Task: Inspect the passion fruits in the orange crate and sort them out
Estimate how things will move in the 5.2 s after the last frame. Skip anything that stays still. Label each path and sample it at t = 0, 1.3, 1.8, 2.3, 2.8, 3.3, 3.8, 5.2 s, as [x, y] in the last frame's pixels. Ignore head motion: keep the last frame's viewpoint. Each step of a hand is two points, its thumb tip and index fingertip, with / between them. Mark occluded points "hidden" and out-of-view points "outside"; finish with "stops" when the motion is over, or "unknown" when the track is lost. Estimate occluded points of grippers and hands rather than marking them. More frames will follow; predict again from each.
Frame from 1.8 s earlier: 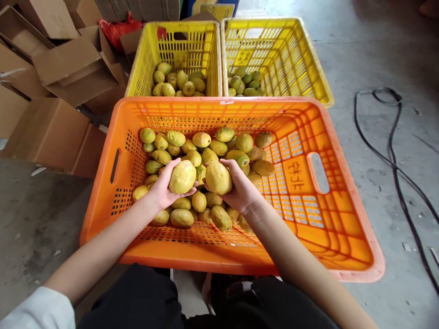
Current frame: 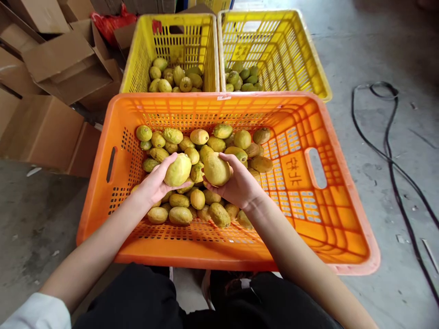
dull yellow passion fruit: [217, 169] [226, 164] [217, 168] [217, 166] [206, 171] [211, 172] [210, 172] [214, 170]
left hand: [178, 154]/[181, 155] [178, 152]/[179, 154] [172, 146]/[181, 157] [180, 153]/[179, 154] [179, 152]/[183, 158] [179, 152]/[180, 156] [174, 150]/[186, 158] [181, 153]/[181, 159]
right hand: [216, 152]/[212, 158] [226, 147]/[219, 154] [218, 152]/[213, 156] [215, 151]/[215, 153] [210, 157]/[199, 157] [205, 157]/[205, 159] [210, 153]/[202, 159] [215, 155]/[209, 159]

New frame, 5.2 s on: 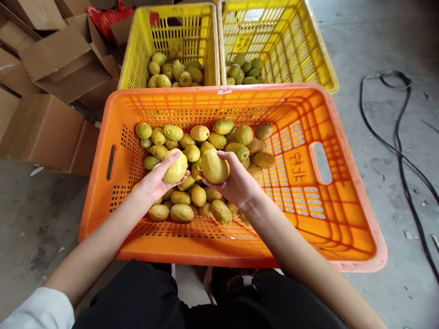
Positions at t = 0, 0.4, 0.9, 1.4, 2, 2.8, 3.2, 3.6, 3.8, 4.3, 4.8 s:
bright yellow passion fruit: [175, 166] [174, 166] [171, 161] [168, 158] [170, 159] [170, 162] [173, 165] [177, 167] [177, 166] [171, 164] [168, 161]
left hand: [180, 150]/[181, 156] [179, 152]/[178, 151] [168, 144]/[177, 148] [178, 149]/[173, 149] [166, 141]/[177, 149] [166, 141]/[174, 145] [166, 148]/[180, 149] [169, 152]/[184, 148] [169, 147]/[184, 150] [170, 148]/[179, 152] [162, 146]/[177, 152]

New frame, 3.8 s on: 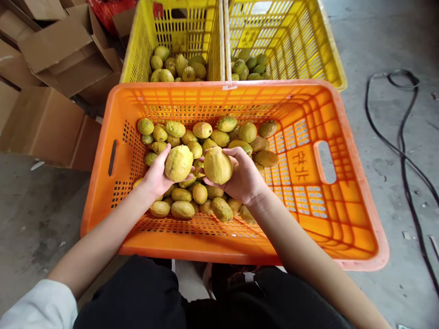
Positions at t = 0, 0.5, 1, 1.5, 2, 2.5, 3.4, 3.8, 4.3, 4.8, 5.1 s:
bright yellow passion fruit: [179, 163] [173, 161] [171, 158] [173, 158] [175, 163] [179, 167] [174, 170] [173, 169] [178, 170] [175, 166] [174, 165]
dull yellow passion fruit: [218, 165] [218, 163] [220, 163] [225, 163] [225, 164] [229, 165] [231, 164] [230, 164] [228, 166] [229, 165] [225, 167]
left hand: [171, 143]/[186, 147] [173, 145]/[182, 149] [164, 142]/[180, 148] [168, 145]/[184, 146] [171, 145]/[183, 147] [182, 152]/[185, 151] [172, 149]/[186, 149] [172, 147]/[183, 150] [185, 155]/[181, 153] [174, 149]/[184, 151] [171, 151]/[186, 151]
right hand: [218, 146]/[209, 150] [216, 147]/[216, 147] [222, 145]/[216, 148] [227, 142]/[222, 149] [224, 143]/[217, 151] [227, 145]/[219, 148] [232, 145]/[222, 144] [234, 145]/[222, 145] [226, 146]/[226, 148] [232, 147]/[224, 148] [225, 156]/[221, 150]

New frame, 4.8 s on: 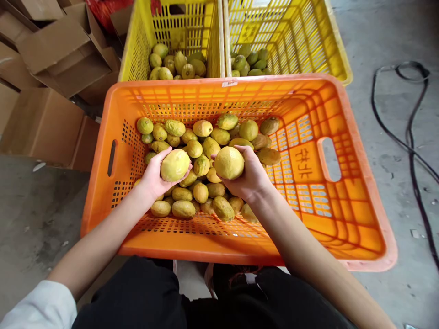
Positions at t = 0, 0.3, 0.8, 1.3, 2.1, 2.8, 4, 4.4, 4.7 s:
left hand: [173, 148]/[184, 150] [170, 151]/[186, 150] [189, 156]/[184, 151] [177, 145]/[185, 150] [182, 144]/[183, 148] [169, 145]/[186, 151] [170, 147]/[180, 151] [172, 153]/[183, 154] [177, 148]/[183, 154]
right hand: [232, 145]/[224, 146] [225, 155]/[221, 148] [225, 141]/[228, 146] [230, 142]/[223, 146] [223, 141]/[220, 146] [223, 144]/[219, 145] [222, 146]/[223, 147] [221, 149]/[215, 151] [223, 149]/[217, 151]

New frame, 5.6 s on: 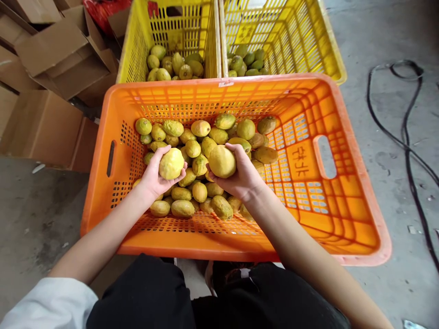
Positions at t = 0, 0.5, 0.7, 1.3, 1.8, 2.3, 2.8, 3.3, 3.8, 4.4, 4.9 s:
dull yellow passion fruit: [222, 161] [226, 160] [223, 159] [220, 155] [213, 150] [218, 154] [223, 153] [218, 159] stops
left hand: [173, 144]/[177, 150] [172, 144]/[174, 144] [173, 144]/[181, 146] [179, 150]/[180, 150] [167, 147]/[183, 148] [178, 148]/[181, 149] [164, 147]/[180, 147] [166, 146]/[179, 147] [175, 149]/[181, 148] [171, 148]/[187, 151] [175, 148]/[181, 146]
right hand: [222, 142]/[221, 149] [227, 147]/[219, 145] [225, 150]/[218, 146] [218, 141]/[217, 144] [219, 137]/[211, 137] [222, 136]/[213, 142] [230, 139]/[216, 142] [218, 138]/[216, 144] [223, 142]/[214, 144] [224, 140]/[216, 143] [224, 141]/[220, 145]

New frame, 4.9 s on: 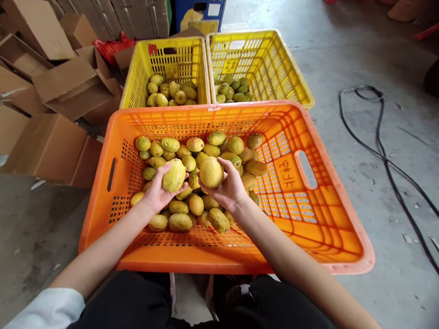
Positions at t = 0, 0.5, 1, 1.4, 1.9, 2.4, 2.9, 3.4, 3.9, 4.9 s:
bright yellow passion fruit: [174, 175] [178, 183] [179, 180] [174, 178] [172, 177] [168, 176] [167, 175] [168, 177] [172, 179] [171, 183]
dull yellow passion fruit: [211, 172] [214, 178] [209, 178] [214, 176] [214, 172] [213, 171] [212, 174] [210, 177] [209, 180] [208, 182]
left hand: [171, 164]/[177, 162] [177, 167]/[188, 166] [182, 171]/[182, 167] [169, 164]/[182, 161] [165, 163]/[177, 160] [169, 162]/[172, 162] [164, 162]/[173, 161] [164, 162]/[171, 162] [170, 166]/[178, 167] [168, 171]/[179, 172]
right hand: [215, 157]/[211, 160] [215, 165]/[203, 163] [205, 160]/[207, 162] [215, 160]/[203, 164] [214, 156]/[212, 160] [212, 157]/[208, 161] [212, 161]/[204, 159] [209, 157]/[208, 163] [209, 164]/[204, 166] [207, 169]/[204, 169]

